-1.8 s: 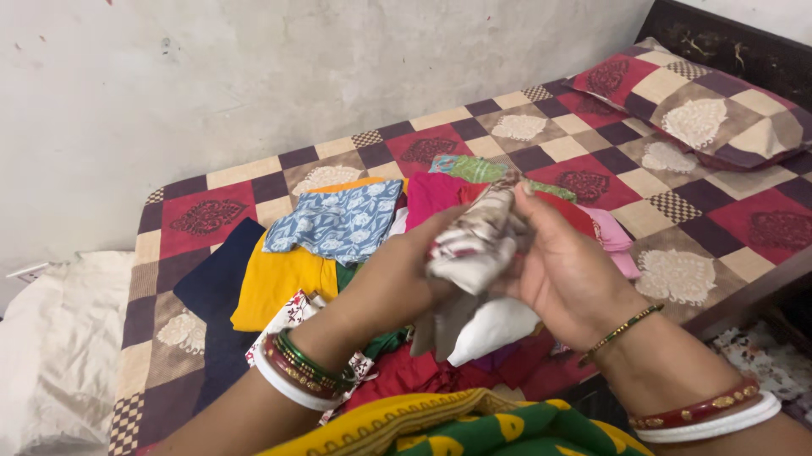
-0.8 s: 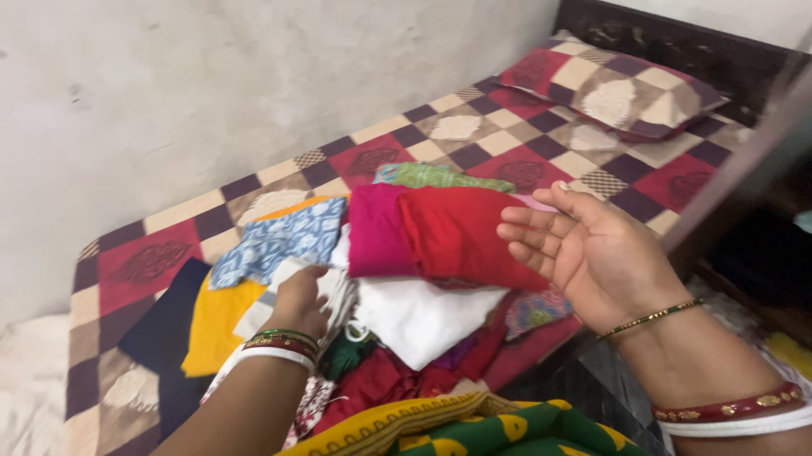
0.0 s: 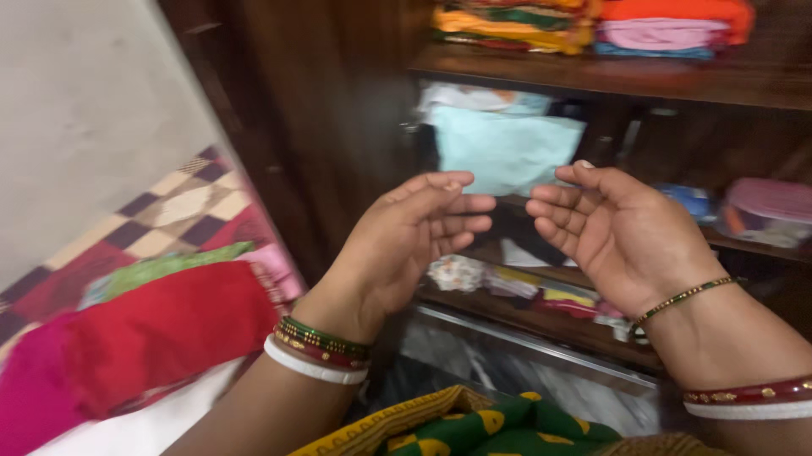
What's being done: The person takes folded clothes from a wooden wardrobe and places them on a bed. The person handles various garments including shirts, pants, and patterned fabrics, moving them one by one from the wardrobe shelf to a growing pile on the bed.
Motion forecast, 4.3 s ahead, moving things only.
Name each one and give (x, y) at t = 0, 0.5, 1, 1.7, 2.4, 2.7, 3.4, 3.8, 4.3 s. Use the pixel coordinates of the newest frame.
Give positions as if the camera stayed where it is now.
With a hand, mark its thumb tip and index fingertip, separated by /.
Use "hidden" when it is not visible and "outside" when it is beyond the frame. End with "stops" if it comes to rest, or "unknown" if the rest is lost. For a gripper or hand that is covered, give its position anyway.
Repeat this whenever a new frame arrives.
white satin cloth with red floral print: hidden hidden hidden hidden hidden outside outside outside (736, 50)
brown and white checked cloth: hidden hidden hidden hidden outside outside outside (768, 7) (710, 58)
brown, grey and white checked cloth: hidden hidden hidden hidden outside outside outside outside (719, 39)
left hand: (448, 185)/(469, 179) (677, 42)/(698, 42) unknown
right hand: (587, 167)/(563, 179) outside/(800, 122) outside outside outside outside (773, 71)/(781, 48) outside (732, 63)/(725, 47)

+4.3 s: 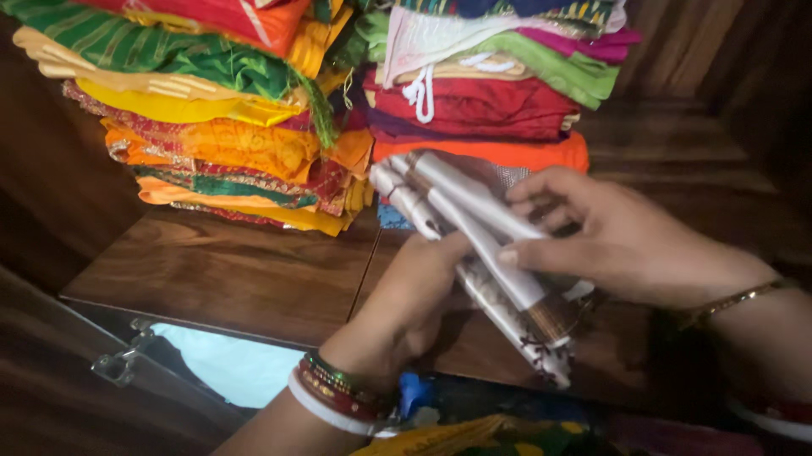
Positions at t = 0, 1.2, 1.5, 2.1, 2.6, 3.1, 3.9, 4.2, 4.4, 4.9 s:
white satin cloth with red floral print: (482, 285) outside hidden hidden outside outside hidden hidden hidden hidden
brown and white checked cloth: (488, 228) outside outside outside outside outside outside outside outside outside
brown, grey and white checked cloth: (495, 200) (481, 338) outside outside outside outside outside outside outside outside
left hand: (480, 230)/(498, 227) outside outside outside outside outside outside outside outside outside
right hand: (506, 256)/(509, 204) (475, 445)/(459, 414) outside outside outside outside outside outside outside outside

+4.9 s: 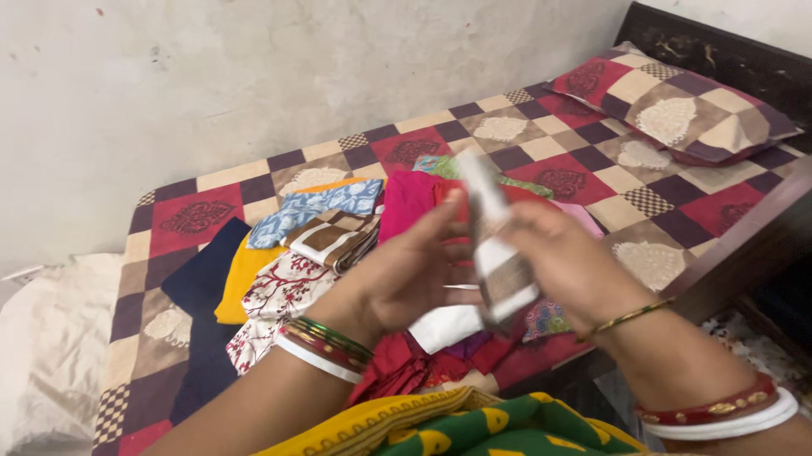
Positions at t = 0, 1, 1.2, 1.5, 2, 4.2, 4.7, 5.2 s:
brown, grey and white checked cloth: (495, 241) (296, 260) stops
left hand: (439, 212)/(469, 237) (351, 287)/(360, 287) (423, 268)/(432, 269) (593, 284)/(597, 285) outside unknown
right hand: (503, 225)/(487, 220) (492, 275)/(477, 273) (554, 272)/(536, 272) (769, 303)/(728, 299) outside unknown

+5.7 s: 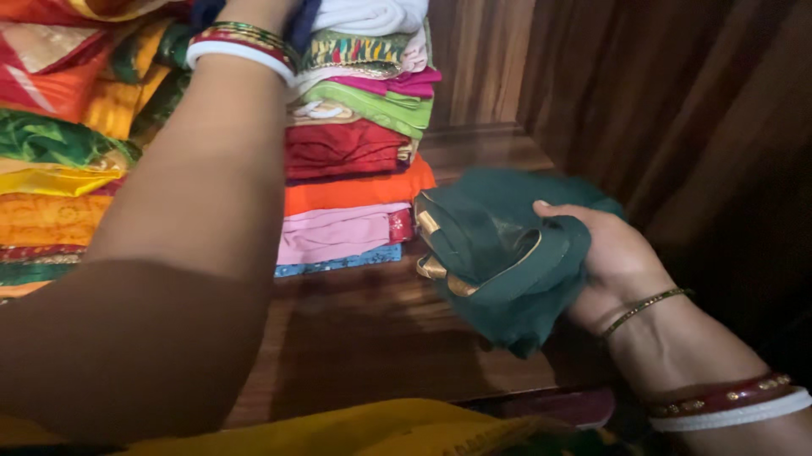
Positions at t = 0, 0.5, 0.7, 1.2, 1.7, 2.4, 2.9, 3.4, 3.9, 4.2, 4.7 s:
dark green garment with gold trim: (507, 253) (465, 260) (451, 286) (448, 373) outside hidden hidden hidden hidden hidden hidden
navy blue garment: hidden (357, 60) (423, 143) (378, 293) outside hidden hidden hidden hidden hidden hidden
right hand: (543, 203)/(515, 214) (497, 213)/(472, 220) (463, 223)/(441, 233) (427, 259)/(398, 252) (375, 383)/(350, 383) unknown

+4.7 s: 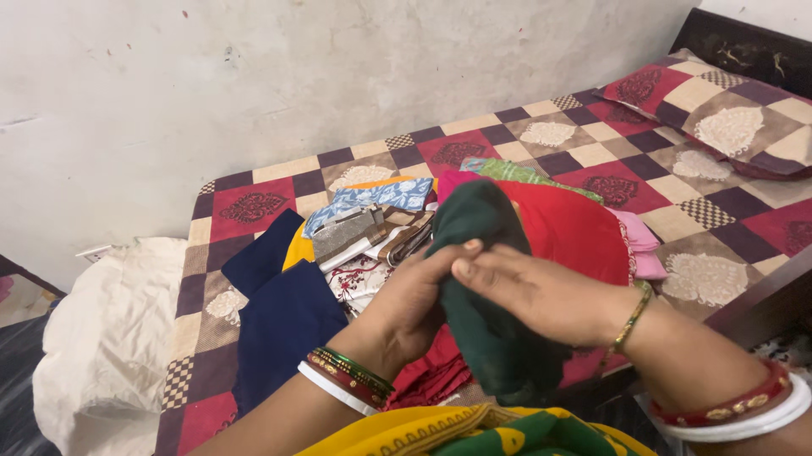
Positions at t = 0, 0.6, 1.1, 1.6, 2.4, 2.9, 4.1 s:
dark green garment with gold trim: (495, 291) (253, 185) (300, 258) stops
left hand: (464, 252)/(476, 248) (249, 184)/(246, 168) (386, 291)/(368, 265) (554, 259)/(552, 235) unknown
right hand: (472, 275)/(458, 265) (508, 223)/(489, 239) (555, 205)/(524, 237) outside/(707, 254) unknown

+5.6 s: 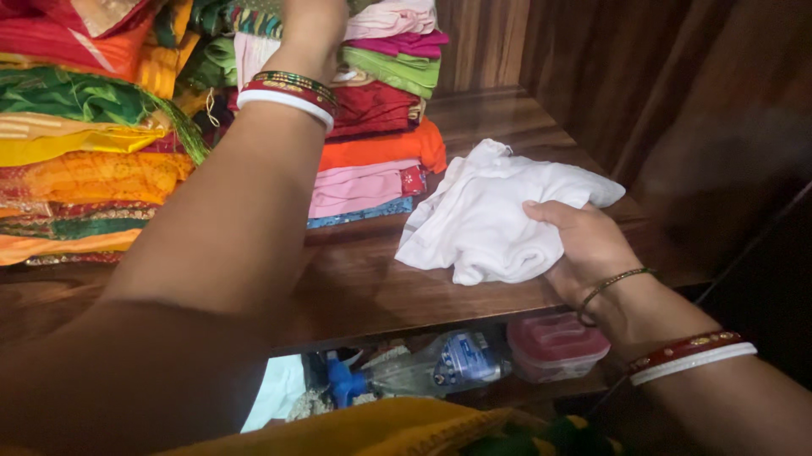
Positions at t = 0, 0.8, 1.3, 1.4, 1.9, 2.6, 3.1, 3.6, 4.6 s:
white knit garment: (497, 213) (516, 206) (496, 256) (482, 277) outside hidden hidden hidden hidden
olive green garment with multicolour border: (260, 20) (351, 218) outside outside hidden hidden hidden hidden hidden
left hand: (336, 0)/(325, 14) (306, 132)/(328, 146) (205, 384)/(231, 366) outside unknown
right hand: (528, 202)/(515, 188) (534, 190)/(520, 182) (515, 256)/(511, 228) (501, 292)/(494, 258) outside unknown

